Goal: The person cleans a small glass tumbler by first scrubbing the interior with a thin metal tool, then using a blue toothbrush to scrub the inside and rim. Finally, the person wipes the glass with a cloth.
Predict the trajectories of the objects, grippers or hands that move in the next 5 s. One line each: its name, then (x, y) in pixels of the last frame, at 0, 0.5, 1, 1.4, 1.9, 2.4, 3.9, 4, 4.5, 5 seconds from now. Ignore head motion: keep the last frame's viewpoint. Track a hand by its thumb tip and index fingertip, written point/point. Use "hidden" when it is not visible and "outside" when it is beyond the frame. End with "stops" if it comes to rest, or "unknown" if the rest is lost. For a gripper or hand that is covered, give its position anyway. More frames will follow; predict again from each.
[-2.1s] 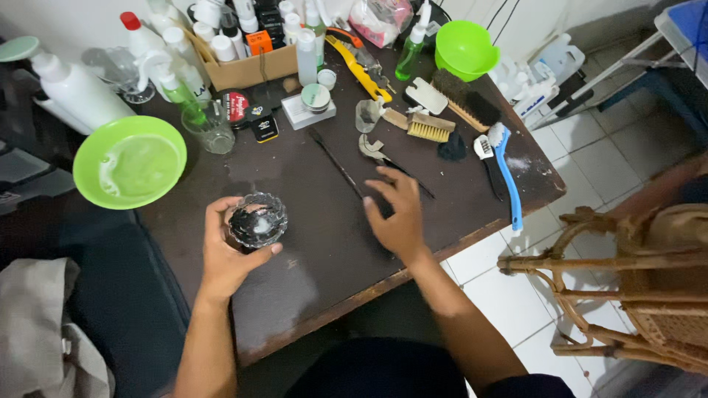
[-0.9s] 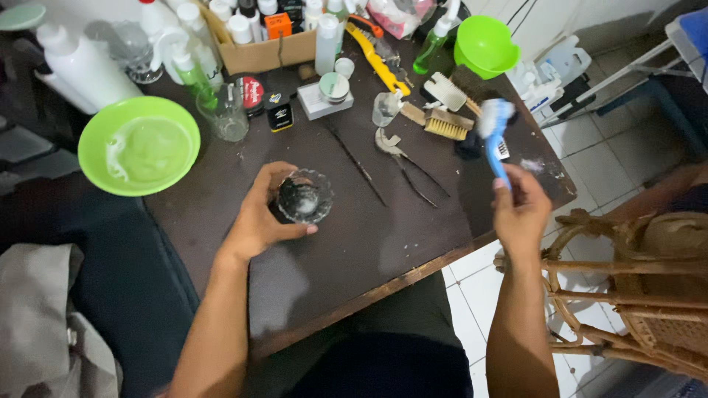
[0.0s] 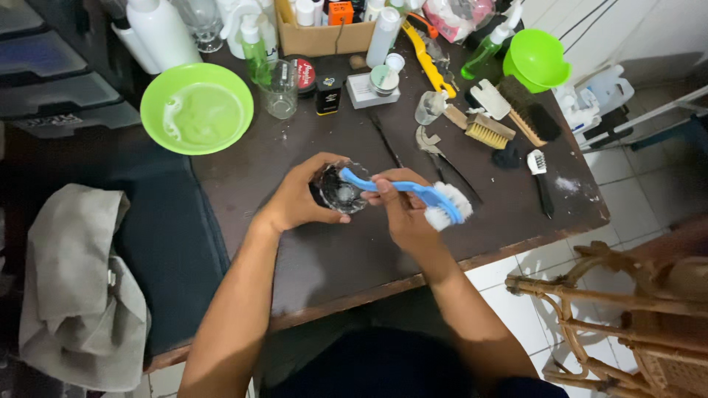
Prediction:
blue long-handled brush with white bristles: (406, 188) (399, 182) (402, 185) (400, 194) (396, 205) (401, 192) (387, 196) (394, 188) (391, 185) (387, 197)
left hand: (350, 219)/(349, 160) (345, 219)/(346, 163) (343, 221)/(348, 163) (344, 226)/(349, 164) (344, 226)/(351, 164) (344, 227)/(353, 165) (343, 234)/(348, 176) (341, 233)/(349, 176) (334, 231)/(349, 174) (336, 234)/(345, 167)
right hand: (380, 185)/(375, 185) (382, 179)/(379, 181) (385, 184)/(380, 186) (384, 197)/(375, 202) (373, 206)/(369, 210) (389, 191)/(381, 193) (359, 205)/(358, 206) (370, 192)/(370, 198) (369, 193)/(373, 198) (356, 207)/(362, 209)

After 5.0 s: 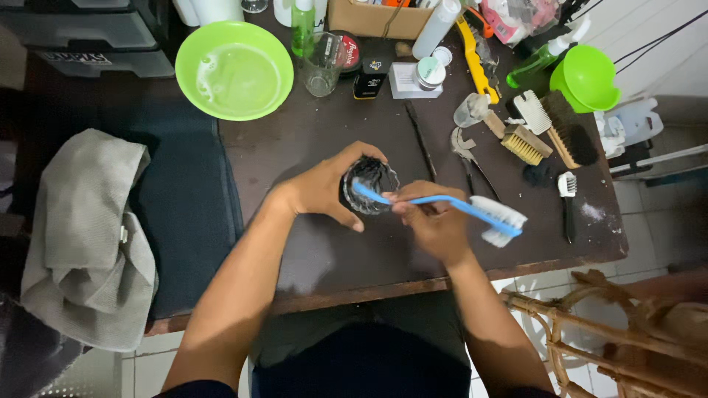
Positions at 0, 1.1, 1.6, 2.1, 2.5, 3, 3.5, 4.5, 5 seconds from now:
left hand: (362, 226)/(382, 157) (352, 214)/(387, 163) (350, 216)/(386, 165) (352, 220)/(384, 160) (350, 220)/(384, 163) (350, 209)/(376, 160) (365, 229)/(384, 165) (352, 209)/(380, 166) (347, 210)/(391, 166)
right hand: (389, 201)/(394, 205) (386, 205)/(394, 210) (384, 202)/(388, 211) (376, 212)/(384, 221) (381, 212)/(385, 215) (396, 191)/(399, 194) (384, 203)/(392, 205) stops

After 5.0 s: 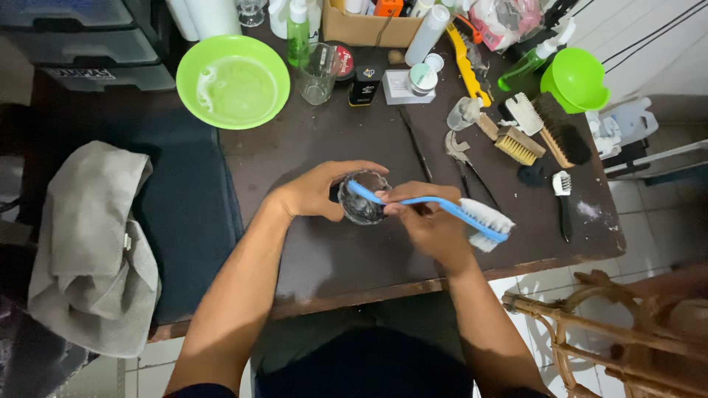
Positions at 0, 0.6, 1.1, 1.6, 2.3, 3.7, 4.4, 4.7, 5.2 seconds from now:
blue long-handled brush with white bristles: (431, 200) (428, 196) (431, 203) (442, 190) (431, 206) (427, 204) (430, 203) (412, 212) (414, 215)
left hand: (343, 212)/(385, 169) (342, 210)/(370, 172) (346, 216)/(370, 180) (340, 212)/(375, 178) (351, 220)/(363, 164) (353, 227)/(372, 170) (353, 226)/(370, 169) (352, 224)/(368, 168) (347, 224)/(371, 167)
right hand: (380, 205)/(386, 209) (377, 204)/(380, 208) (379, 212)/(380, 216) (394, 204)/(396, 206) (383, 211)/(386, 212) (379, 210)/(385, 218) (379, 198)/(386, 197) (366, 213)/(368, 211) (362, 217)/(371, 216)

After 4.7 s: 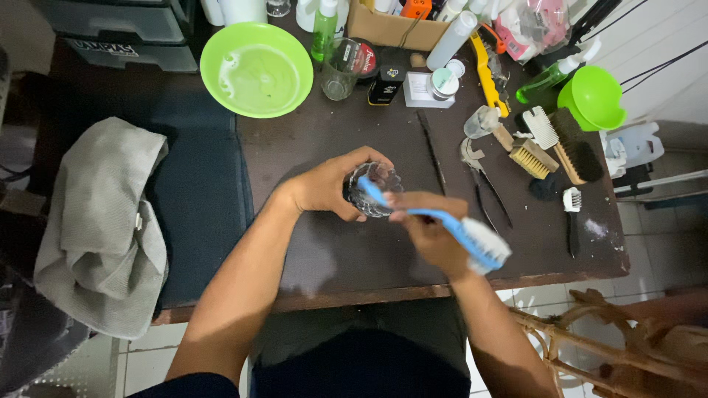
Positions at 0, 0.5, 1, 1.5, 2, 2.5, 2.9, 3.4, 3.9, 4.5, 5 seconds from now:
blue long-handled brush with white bristles: (431, 213) (433, 217) (432, 210) (438, 213) (435, 222) (435, 218) (433, 219) (438, 214) (437, 220) (432, 229) (439, 225)
left hand: (367, 221)/(387, 166) (362, 220)/(390, 165) (361, 215)/(390, 165) (379, 222)/(379, 162) (370, 218)/(369, 167) (369, 223)/(372, 172) (366, 219)/(366, 174) (364, 221)/(378, 178) (368, 226)/(388, 169) (368, 229)/(383, 173) (364, 225)/(379, 173)
right hand: (384, 210)/(386, 209) (380, 214)/(389, 214) (380, 210)/(387, 212) (388, 208)/(396, 210) (389, 209)/(394, 208) (384, 212)/(391, 214) (387, 210)/(393, 213) (391, 207)/(395, 219) (390, 210)/(393, 214) (390, 213)/(398, 215) (377, 223)/(383, 223)

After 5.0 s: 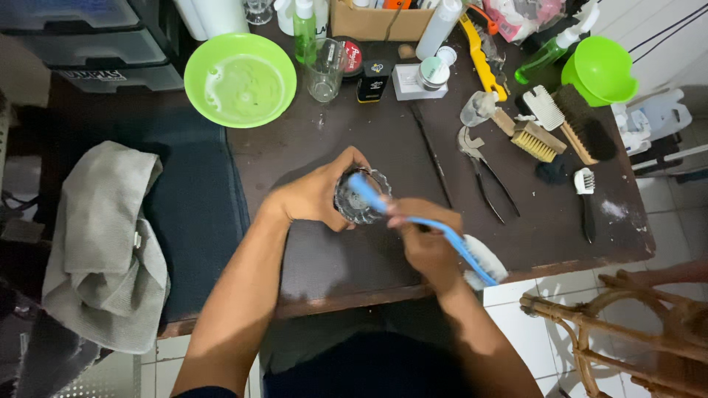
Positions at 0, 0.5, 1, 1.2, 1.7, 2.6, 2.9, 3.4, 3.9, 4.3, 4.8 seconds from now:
blue long-handled brush with white bristles: (431, 223) (436, 218) (434, 223) (426, 229) (428, 227) (423, 226) (430, 225) (422, 232) (434, 225) (413, 235) (410, 235)
right hand: (367, 227)/(374, 225) (396, 212)/(394, 211) (393, 215)/(393, 218) (383, 221)/(388, 232) (388, 215)/(392, 214) (374, 222)/(381, 221) (383, 214)/(386, 218) (375, 218)/(379, 215) (386, 214)/(393, 219) (360, 232)/(368, 230) (371, 221)/(376, 225)

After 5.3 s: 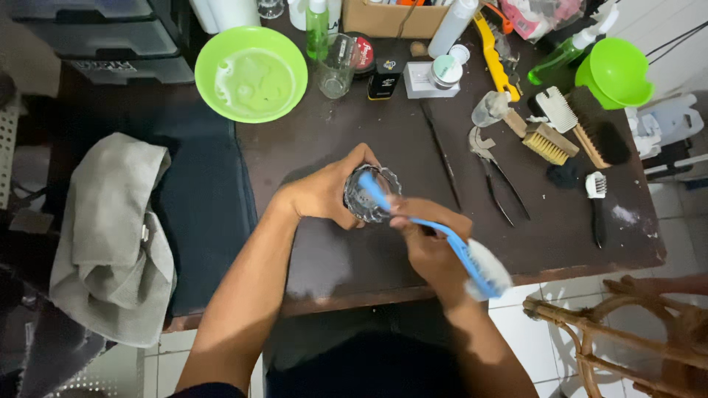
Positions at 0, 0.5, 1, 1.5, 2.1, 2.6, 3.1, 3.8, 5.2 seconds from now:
small scalloped glass tumbler: (372, 193) (376, 185) (376, 186) (376, 183) (374, 182) (379, 177) (379, 171) (381, 169) (373, 172)
blue long-handled brush with white bristles: (435, 227) (544, 214) (498, 216) (494, 199) (482, 188) (492, 197) stops
small white wad of cloth: (500, 104) (500, 104) (500, 104) (500, 104) (500, 104) (500, 104) (500, 104) (512, 116) hidden
left hand: (366, 228)/(378, 173) (371, 222)/(381, 165) (381, 229)/(385, 164) (382, 227)/(385, 164) (381, 222)/(382, 160) (391, 218)/(380, 157) (388, 207)/(371, 150) (392, 205)/(380, 139) (385, 205)/(379, 143)
right hand: (378, 218)/(391, 217) (544, 196)/(522, 201) (475, 195)/(467, 199) (481, 221)/(487, 213) (482, 200)/(479, 191) (471, 207)/(469, 201) (525, 133)/(519, 122) (504, 122)/(528, 106) (384, 167)/(376, 174)

